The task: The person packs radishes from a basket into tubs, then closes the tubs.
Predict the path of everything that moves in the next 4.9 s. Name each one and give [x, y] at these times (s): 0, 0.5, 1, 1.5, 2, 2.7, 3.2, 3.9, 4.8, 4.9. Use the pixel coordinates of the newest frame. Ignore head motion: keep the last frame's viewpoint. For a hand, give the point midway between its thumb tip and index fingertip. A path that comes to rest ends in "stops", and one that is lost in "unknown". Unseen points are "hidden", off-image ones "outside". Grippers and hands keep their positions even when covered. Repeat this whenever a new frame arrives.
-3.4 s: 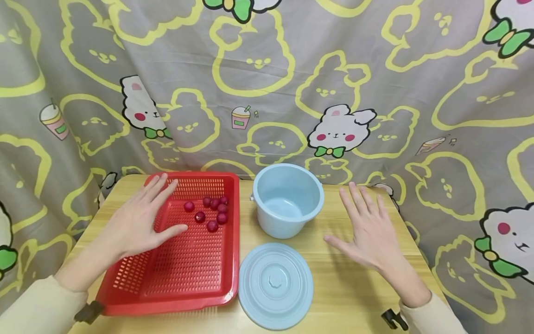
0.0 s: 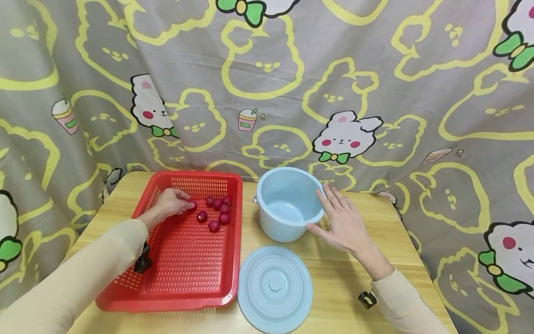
small red radish: [192, 205] [193, 204] [194, 204] [194, 195] [193, 180] [203, 173] [225, 173] [250, 177] [280, 184] [281, 184]
left hand: [190, 204] [193, 206] [194, 205] [194, 193] [192, 179] [203, 173] [226, 174] [252, 177] [283, 184] [285, 184]

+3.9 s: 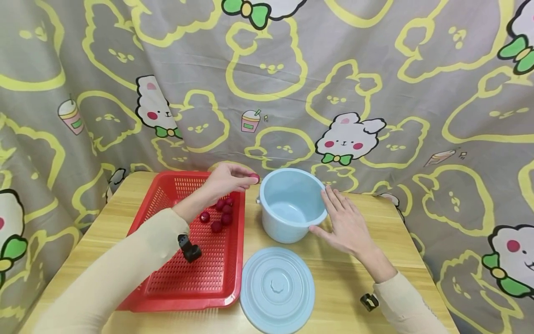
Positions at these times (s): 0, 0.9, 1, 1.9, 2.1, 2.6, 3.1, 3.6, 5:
small red radish: [255, 178] [286, 186] [288, 186] [283, 209] [282, 214] stops
left hand: [255, 178] [287, 185] [288, 185] [295, 191] [294, 190] [288, 187] [268, 181] [249, 179] [201, 189]

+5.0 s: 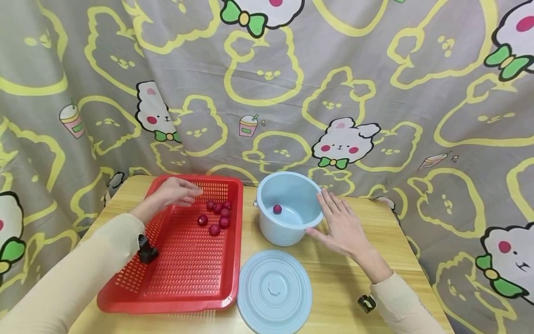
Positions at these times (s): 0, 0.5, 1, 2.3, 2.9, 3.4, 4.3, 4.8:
small red radish: [203, 220] [203, 220] [203, 220] [204, 221] [206, 207] [210, 191] [227, 183] [243, 183]
left hand: [199, 191] [200, 203] [200, 210] [206, 221] [207, 208] [211, 191] [228, 182] [244, 182]

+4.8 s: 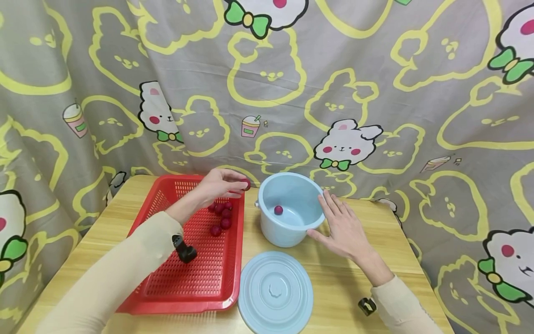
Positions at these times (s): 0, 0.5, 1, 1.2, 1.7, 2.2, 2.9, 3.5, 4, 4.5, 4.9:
small red radish: [246, 184] [261, 181] [273, 181] [278, 184] [285, 187] [291, 193] [291, 217] [291, 217] hidden hidden hidden
left hand: [246, 183] [262, 179] [275, 181] [280, 183] [287, 187] [293, 193] [293, 192] [288, 189] [276, 184] [263, 179] [251, 180]

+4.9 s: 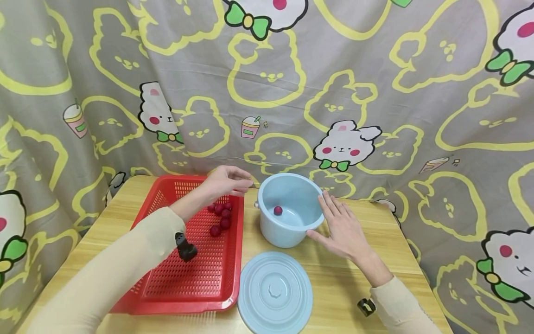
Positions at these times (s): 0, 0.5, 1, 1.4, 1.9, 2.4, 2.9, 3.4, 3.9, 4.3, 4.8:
left hand: [251, 180] [229, 183] [212, 184] [207, 193] [206, 199] [208, 202] [210, 204] [211, 205] [212, 206] [209, 204] [206, 198]

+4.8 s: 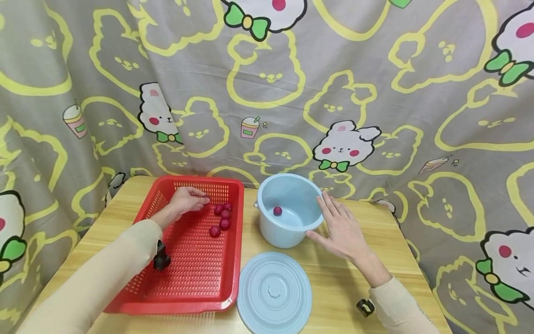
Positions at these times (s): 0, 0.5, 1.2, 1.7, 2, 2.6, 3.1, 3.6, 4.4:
small red radish: [206, 199] [210, 198] [223, 194] [233, 194] [244, 192] [262, 190] [273, 190] [279, 190] [287, 218]
left hand: [206, 199] [211, 198] [222, 193] [234, 193] [243, 191] [262, 189] [274, 190] [280, 190] [285, 191]

